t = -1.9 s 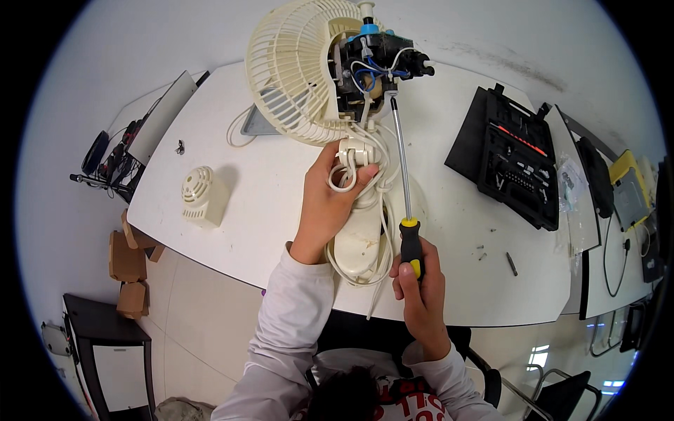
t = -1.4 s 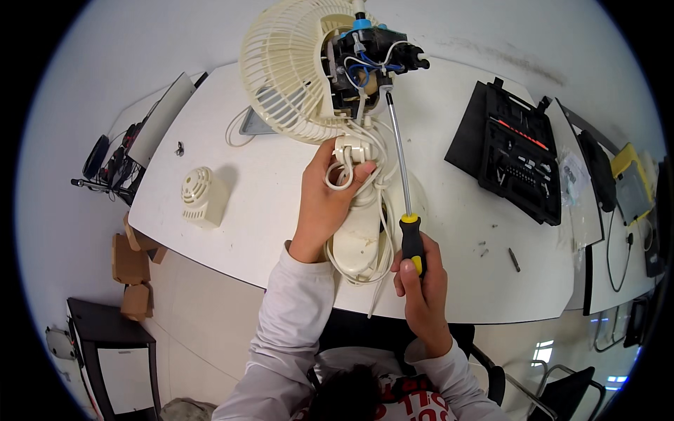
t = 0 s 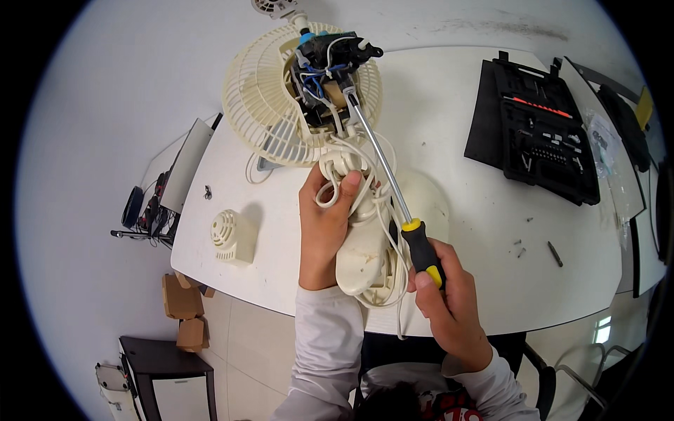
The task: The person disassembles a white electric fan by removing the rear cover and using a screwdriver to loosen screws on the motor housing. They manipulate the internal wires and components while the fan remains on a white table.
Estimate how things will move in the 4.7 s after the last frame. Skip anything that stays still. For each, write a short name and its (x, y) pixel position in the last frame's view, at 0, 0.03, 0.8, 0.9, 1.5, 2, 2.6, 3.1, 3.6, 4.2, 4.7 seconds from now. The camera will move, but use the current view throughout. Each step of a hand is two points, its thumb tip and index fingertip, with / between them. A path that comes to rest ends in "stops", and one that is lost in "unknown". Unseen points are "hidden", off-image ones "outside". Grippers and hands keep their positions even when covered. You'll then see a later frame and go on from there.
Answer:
white electric fan: (324, 131) (324, 131) (325, 133) (325, 133) (327, 131) (334, 136) (340, 140) (343, 143) stops
black and yellow screwdriver: (402, 205) (402, 205) (402, 208) (403, 207) (405, 207) (398, 207) (409, 206) (433, 205) (441, 203) (458, 197) (463, 196)
left hand: (358, 169)/(354, 160) (357, 169)/(355, 160) (356, 170)/(356, 161) (358, 170)/(354, 162) (362, 171)/(356, 158) (373, 175)/(363, 163) (383, 180)/(363, 164) (389, 185)/(366, 166) (395, 187)/(369, 165) stops
right hand: (418, 275)/(417, 248) (418, 275)/(417, 248) (421, 275)/(417, 246) (421, 275)/(416, 246) (426, 279)/(417, 238) (405, 293)/(418, 235) (421, 277)/(439, 238) (465, 258)/(456, 243) (477, 248)/(459, 243) (474, 255)/(483, 237) (496, 244)/(484, 237)

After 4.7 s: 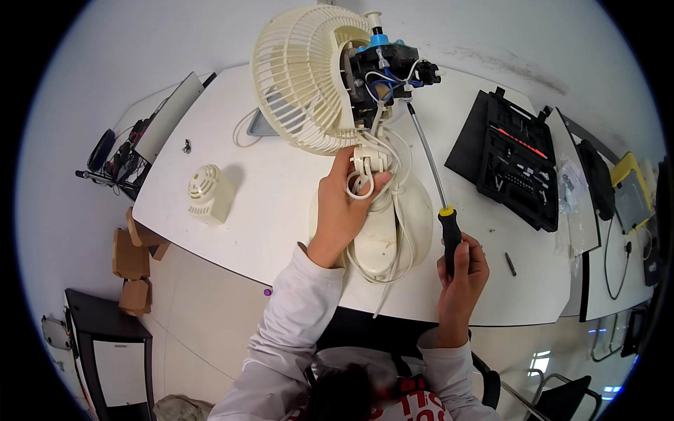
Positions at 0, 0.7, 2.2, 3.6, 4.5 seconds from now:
right hand: (464, 241)/(452, 235) (444, 250)/(443, 239) (444, 244)/(422, 248) (440, 243)/(436, 233) (438, 254)/(434, 237)

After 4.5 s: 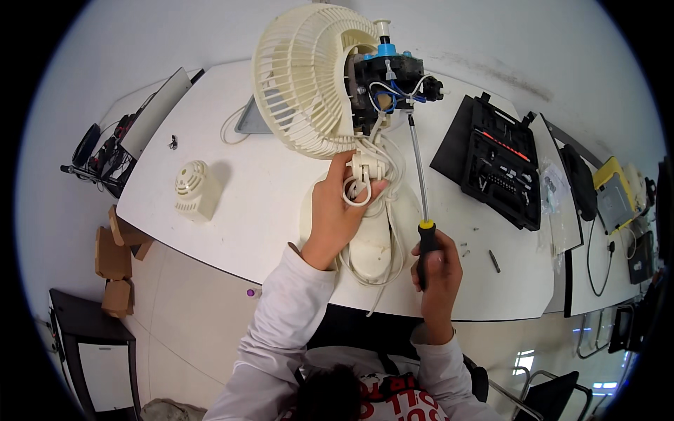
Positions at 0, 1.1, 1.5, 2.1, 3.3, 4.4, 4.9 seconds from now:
white electric fan: (349, 133) (350, 133) (348, 132) (351, 134) hidden (349, 135) (335, 133)
black and yellow screwdriver: (424, 206) (423, 208) (422, 202) (426, 210) (420, 206) (410, 209) (390, 208)
right hand: (425, 250)/(421, 234) (438, 235)/(407, 233) (422, 229)/(422, 228) (437, 230)/(411, 226) (411, 227)/(408, 207) (390, 231)/(410, 205) (395, 247)/(396, 221)

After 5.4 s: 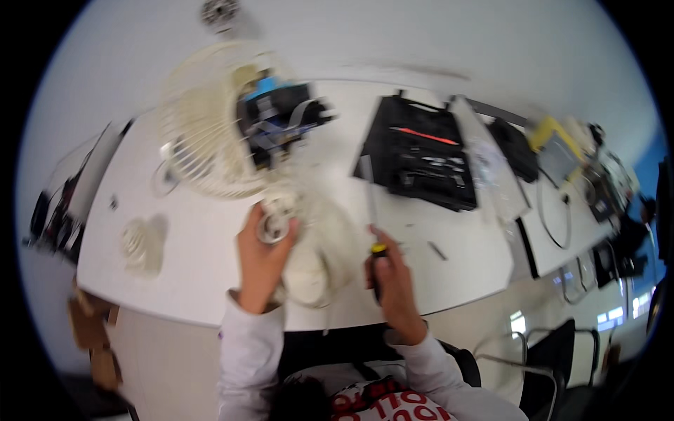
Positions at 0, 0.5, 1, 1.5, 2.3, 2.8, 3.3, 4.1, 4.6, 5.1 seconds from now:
white electric fan: (258, 171) (258, 170) (257, 171) (257, 170) (256, 171) (259, 171) (259, 171) (258, 169) (241, 163) (241, 163)
black and yellow screwdriver: (375, 233) (343, 227) (342, 227) (342, 224) (342, 217) (340, 222) (341, 217) (336, 220) stops
left hand: (292, 222)/(281, 205) (296, 215)/(290, 207) (296, 215)/(288, 206) (297, 215)/(289, 207) (296, 217)/(290, 207) (298, 216)/(290, 207) (297, 217)/(290, 207) (296, 217)/(282, 203) (285, 231)/(264, 205) (296, 154)/(284, 152)
right hand: (380, 256)/(372, 230) (350, 264)/(348, 239) (347, 263)/(345, 236) (350, 255)/(345, 232) (341, 246)/(350, 225) (353, 242)/(336, 237) (341, 241)/(347, 227) (330, 245)/(338, 234) (331, 246)/(338, 228) (329, 241)/(339, 224)

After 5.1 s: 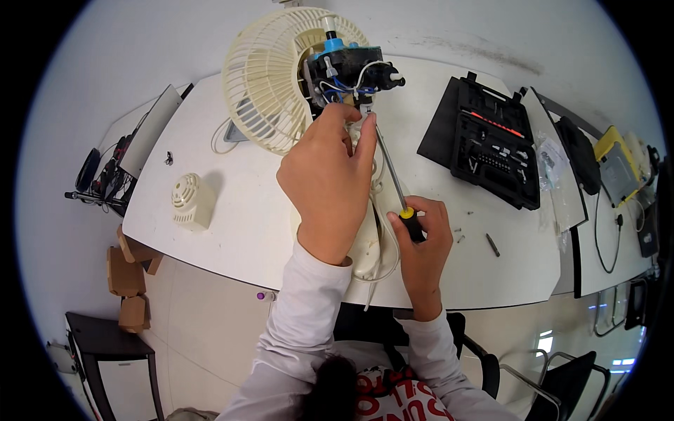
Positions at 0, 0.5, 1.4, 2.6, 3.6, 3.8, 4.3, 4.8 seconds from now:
black and yellow screwdriver: (400, 194) (399, 194) (398, 198) (504, 241) (514, 249) (518, 250) stops
small silver screw: (370, 112) (368, 111) hidden hidden hidden hidden (461, 209) (469, 200)
left hand: (370, 120)/(358, 116) (373, 120)/(359, 117) (374, 112)/(359, 124) (358, 104)/(345, 120) (467, 216)/(453, 218) (463, 228)/(454, 225) (450, 215)/(450, 204) (358, 153)/(351, 138)
right hand: (391, 215)/(404, 199) (401, 222)/(405, 200) (390, 223)/(404, 204) (494, 258)/(503, 244) (507, 261)/(514, 248) (512, 262)/(518, 249) (512, 261)/(518, 248) (518, 265)/(520, 252)

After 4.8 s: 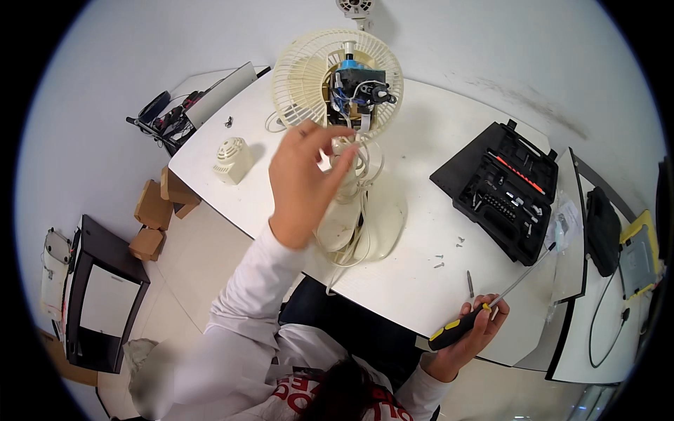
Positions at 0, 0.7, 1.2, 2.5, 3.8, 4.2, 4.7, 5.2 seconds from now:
white electric fan: (348, 124) (344, 125) (345, 125) (351, 118) (360, 138) (339, 139) (320, 136) (321, 134)
black and yellow screwdriver: (496, 300) (495, 298) (495, 297) (434, 201) (414, 140) (394, 151) (384, 146) (375, 153)
left hand: (353, 150)/(350, 137) (378, 146)/(362, 123) (377, 142)/(368, 126) (352, 138)/(359, 116) (348, 182)/(342, 145) (352, 187)/(337, 146) (338, 176)/(324, 138) (334, 175)/(309, 128)
right hand: (487, 310)/(495, 299) (486, 307)/(495, 296) (488, 306)/(495, 296) (408, 192)/(420, 184) (379, 126)/(392, 130) (362, 144)/(368, 143) (359, 164)/(356, 146) (365, 171)/(368, 148)

